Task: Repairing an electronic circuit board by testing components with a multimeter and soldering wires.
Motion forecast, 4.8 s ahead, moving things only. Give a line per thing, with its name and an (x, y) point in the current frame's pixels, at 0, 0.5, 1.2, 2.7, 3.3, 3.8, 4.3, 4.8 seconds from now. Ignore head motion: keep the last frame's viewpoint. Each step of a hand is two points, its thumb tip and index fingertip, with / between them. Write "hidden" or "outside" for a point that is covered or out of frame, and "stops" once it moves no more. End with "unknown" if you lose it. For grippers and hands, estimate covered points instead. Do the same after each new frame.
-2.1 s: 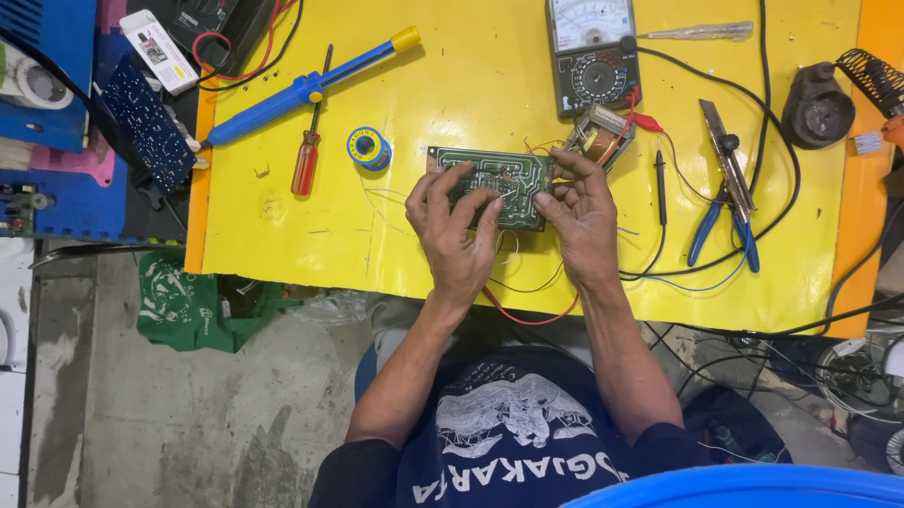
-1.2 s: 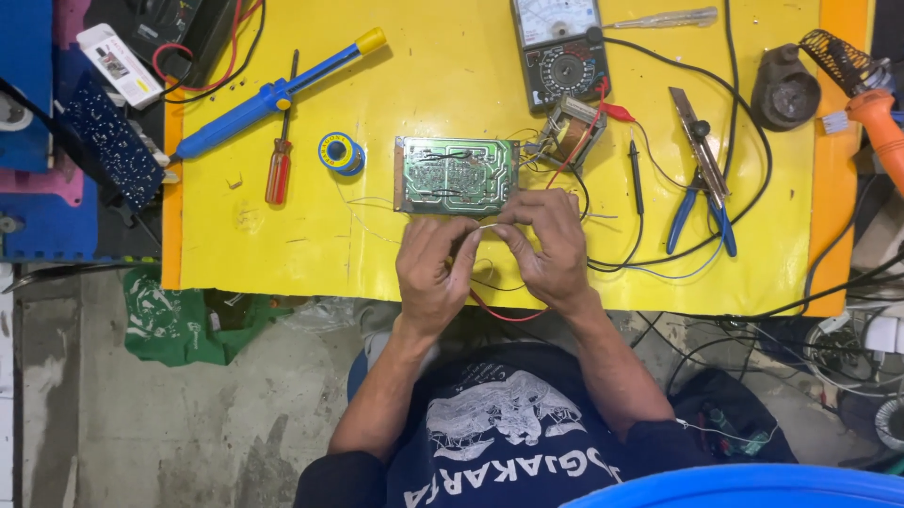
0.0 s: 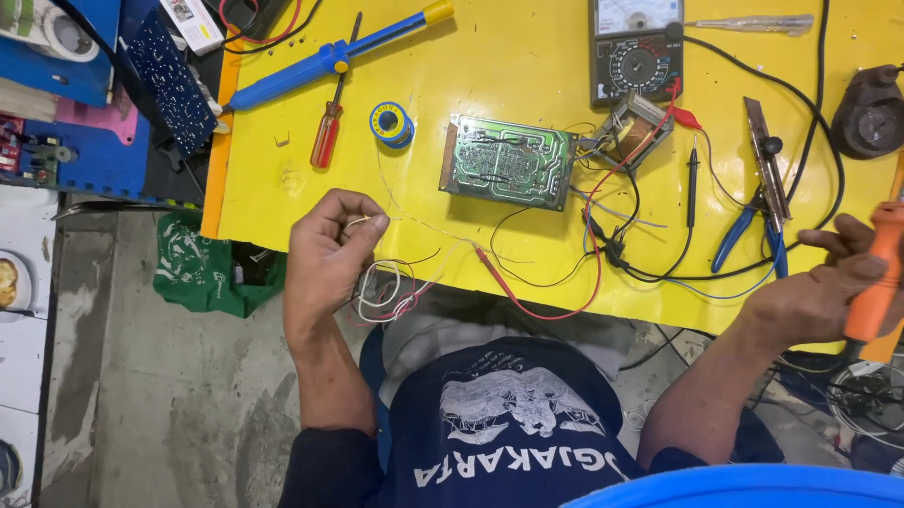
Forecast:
green circuit board: (507, 162) (507, 162) (507, 162) (507, 162) (512, 165) (516, 180) (512, 184) (509, 185)
orange-handled soldering iron: (887, 233) (601, 234) (598, 131) (618, 189) (590, 160) (595, 192) (616, 233) (597, 245)
bunch of thin white, red and black wires: (386, 282) (469, 258) (433, 230) (453, 191) hidden hidden hidden hidden
left hand: (388, 222)/(384, 220) (474, 244)/(475, 231) (411, 222)/(415, 223) (433, 232)/(454, 188) (504, 170)/(505, 167) (525, 184)/(521, 185) (519, 190)/(515, 190) (518, 187)/(515, 188)
right hand: (875, 267)/(890, 236) (559, 261)/(579, 249) (539, 189)/(577, 139) (564, 209)/(589, 207) (554, 195)/(570, 175) (556, 217)/(570, 207) (604, 266)/(624, 243) (594, 272)/(604, 258)

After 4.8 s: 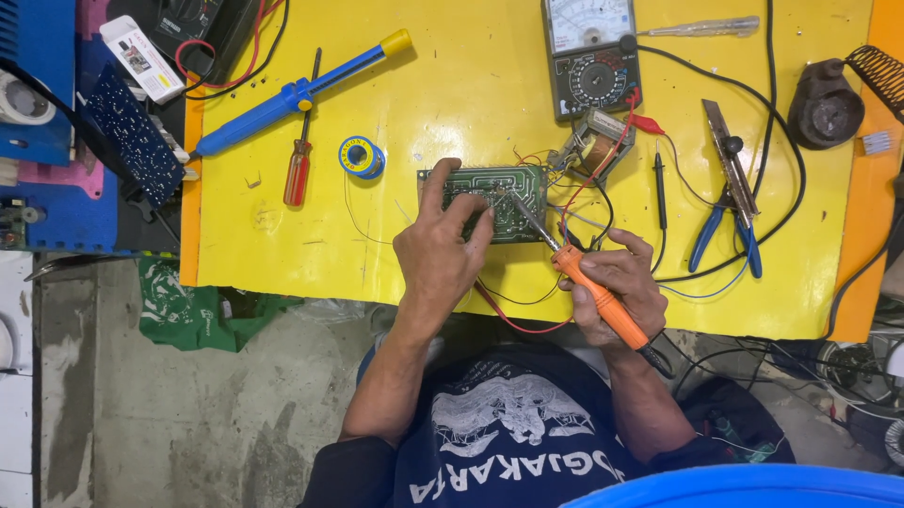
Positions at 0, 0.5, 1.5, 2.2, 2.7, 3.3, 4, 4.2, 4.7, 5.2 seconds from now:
orange-handled soldering iron: (571, 262) (566, 264) (567, 267) (547, 204) (569, 205) (587, 269) (583, 266) stops
right hand: (573, 285)/(581, 270) (568, 287)/(572, 267) (571, 291)/(575, 270) (524, 238)/(534, 216) (539, 237)/(557, 217) (589, 286)/(594, 277) (584, 284)/(588, 273) stops

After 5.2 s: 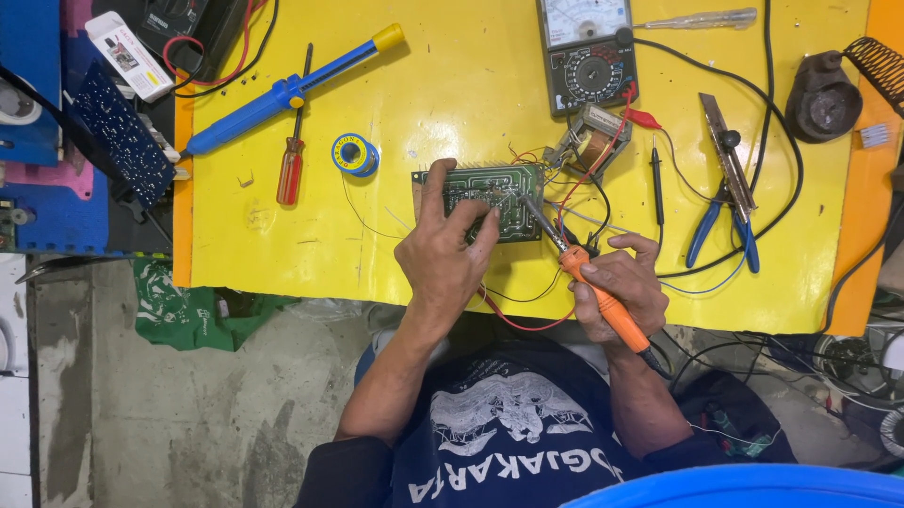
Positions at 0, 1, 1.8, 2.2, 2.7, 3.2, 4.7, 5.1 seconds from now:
orange-handled soldering iron: (576, 261) (579, 227) (584, 216) (561, 194) (504, 171) (590, 173) (545, 186) (461, 178)
bunch of thin white, red and black wires: hidden (458, 289) (406, 213) (372, 163) (385, 169) stops
left hand: (494, 209)/(489, 214) (489, 204)/(484, 207) (348, 116)/(325, 116) (428, 201)/(464, 170) (445, 218)/(453, 176) (451, 219)/(478, 204) (491, 214)/(497, 207) (495, 224)/(489, 222)
right hand: (579, 279)/(583, 268) (559, 258)/(576, 236) (566, 247)/(579, 224) (530, 235)/(551, 205) (488, 207)/(507, 181) (569, 204)/(592, 185) (524, 216)/(540, 200) (442, 226)/(448, 202)

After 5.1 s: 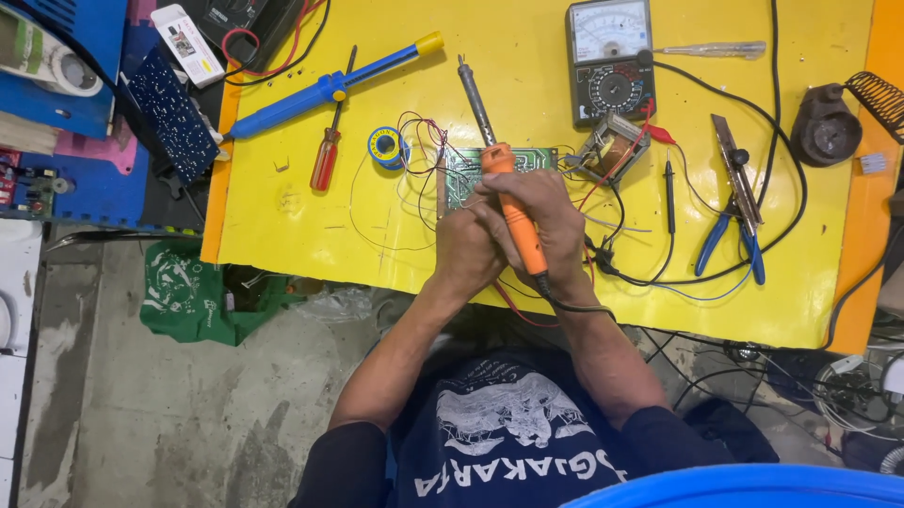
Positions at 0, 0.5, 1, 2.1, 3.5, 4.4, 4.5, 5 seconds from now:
orange-handled soldering iron: (499, 162) (563, 166) (576, 177) (604, 173) (601, 173) (599, 171) stops
left hand: (519, 217)/(513, 215) (473, 247)/(473, 219) (511, 208)/(513, 200) (358, 194)/(379, 188) (419, 172)/(421, 169) (368, 170)/(374, 168) (368, 167)/(374, 165) (385, 155)/(390, 152)
right hand: (476, 207)/(486, 182) (548, 190)/(565, 174) (557, 203)/(575, 186) (574, 195)/(603, 182) (573, 199)/(601, 186) (571, 194)/(599, 183) (571, 193)/(598, 181) (571, 188)/(597, 175)

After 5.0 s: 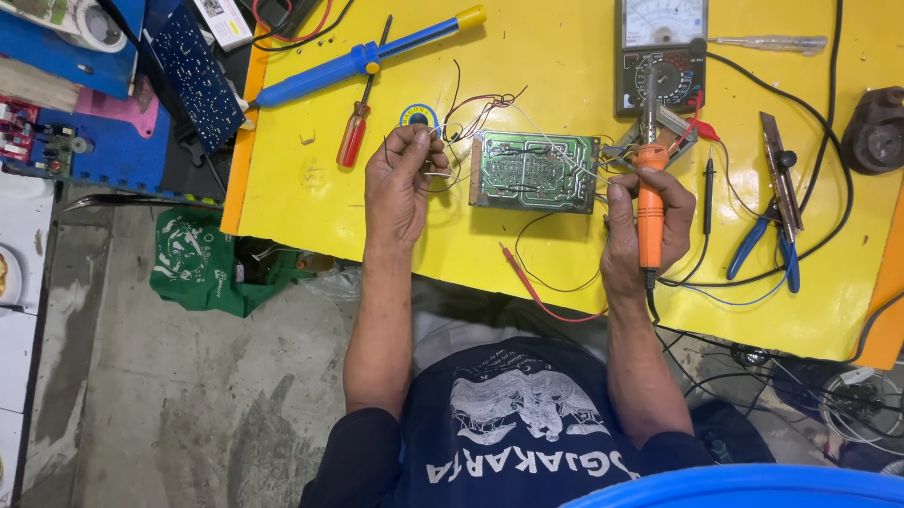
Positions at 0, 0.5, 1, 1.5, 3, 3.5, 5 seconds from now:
orange-handled soldering iron: (651, 161) (656, 161) (687, 162) outside hidden outside hidden
blue-handled cutting pliers: (767, 230) (767, 230) (767, 230) (767, 230) (767, 230) (767, 230) (828, 206)
bunch of thin white, red and black wires: (463, 127) (468, 127) (457, 115) (456, 110) (459, 134) (471, 123) (462, 140)
left hand: (423, 135)/(429, 132) (433, 135)/(438, 130) (427, 131)/(430, 129) (434, 143)/(433, 140) (412, 133)/(417, 137) (468, 182)/(491, 173) (524, 189)/(528, 175)
right hand: (617, 182)/(648, 171) (620, 182)/(653, 172) (659, 198)/(682, 177) outside (615, 201)/(613, 195) (699, 230)/(699, 228) (840, 225)/(804, 205)

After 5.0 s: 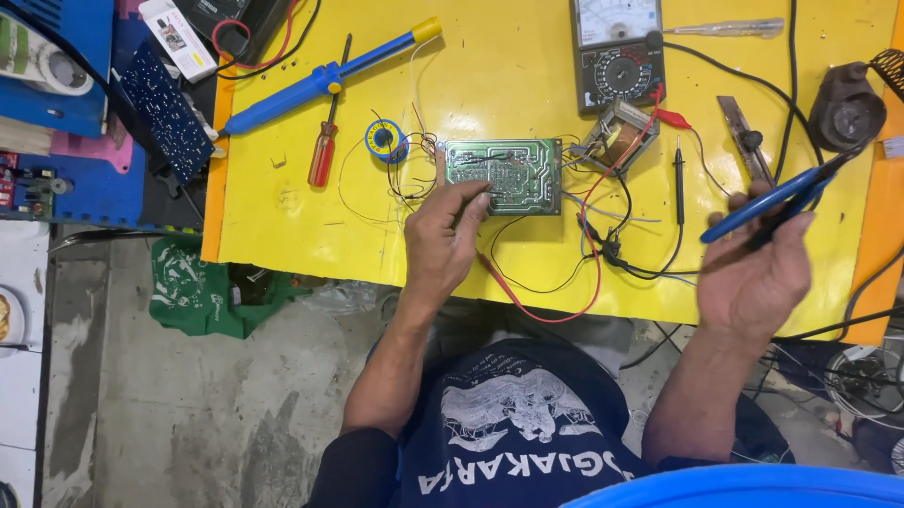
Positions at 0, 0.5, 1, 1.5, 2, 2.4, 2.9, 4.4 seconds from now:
blue-handled cutting pliers: (784, 195) (560, 237) (546, 249) (544, 250) (551, 247) (551, 258) (551, 253) (607, 214)
bunch of thin white, red and black wires: (418, 158) (409, 174) (413, 191) (411, 193) (410, 192) (407, 191) (406, 190) (410, 177)
left hand: (484, 200)/(487, 187) (507, 217)/(515, 205) (514, 226)/(522, 218) (513, 230)/(521, 221) (523, 232)/(527, 219) (527, 242)/(520, 247) (513, 229)/(511, 239) (431, 232)/(424, 205)
right hand: (797, 214)/(763, 195) (580, 270)/(566, 225) (536, 255)/(541, 212) (534, 256)/(539, 217) (539, 249)/(538, 217) (537, 260)/(532, 233) (540, 250)/(539, 224) (477, 227)/(477, 226)

